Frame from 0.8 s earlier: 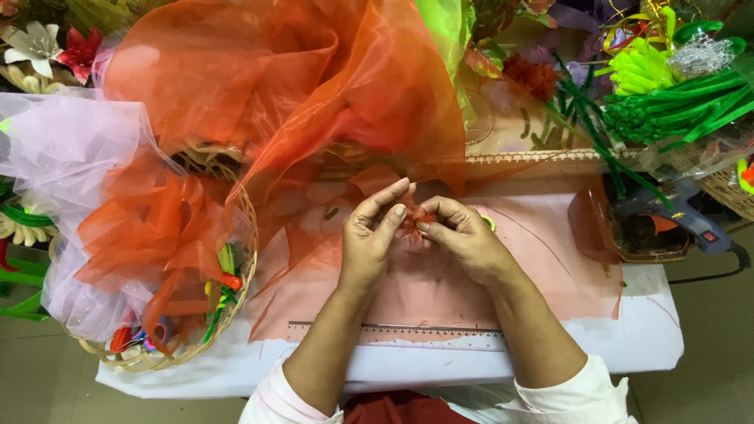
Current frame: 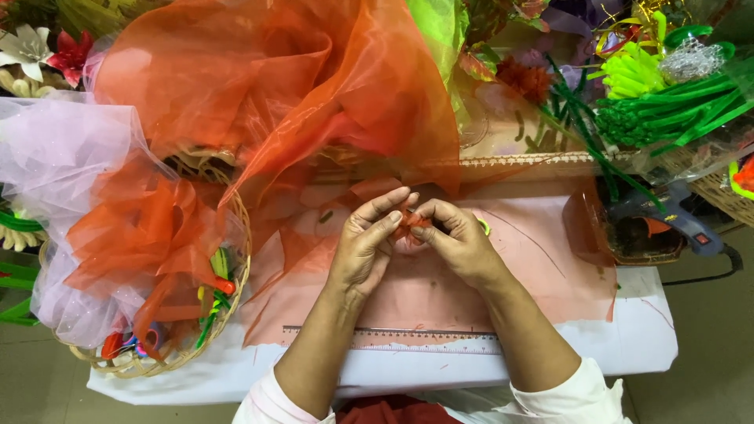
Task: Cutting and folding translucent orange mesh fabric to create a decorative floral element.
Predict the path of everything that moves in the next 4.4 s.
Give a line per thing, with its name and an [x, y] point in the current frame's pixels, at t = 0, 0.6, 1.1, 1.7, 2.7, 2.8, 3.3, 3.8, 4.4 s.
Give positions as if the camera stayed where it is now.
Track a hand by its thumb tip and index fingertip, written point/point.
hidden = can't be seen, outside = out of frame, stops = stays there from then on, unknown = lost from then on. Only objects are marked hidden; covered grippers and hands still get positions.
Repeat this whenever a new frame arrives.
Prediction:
small folded orange mesh flower: [411, 224] [412, 223] [411, 223] [413, 217] [420, 219] [424, 220] [429, 219] [433, 219] [426, 217]
left hand: [400, 215]/[404, 189] [399, 212]/[399, 186] [402, 214]/[403, 187] [405, 221]/[401, 182] [409, 218]/[416, 191] [416, 221]/[429, 198] [418, 224]/[434, 198] [420, 224]/[437, 201] [418, 223]/[427, 189]
right hand: [409, 226]/[409, 225] [409, 227]/[409, 224] [409, 225]/[410, 223] [414, 220]/[411, 206] [425, 213]/[418, 197] [425, 211]/[418, 199] [426, 216]/[419, 202] [427, 216]/[420, 206] [424, 215]/[416, 195]

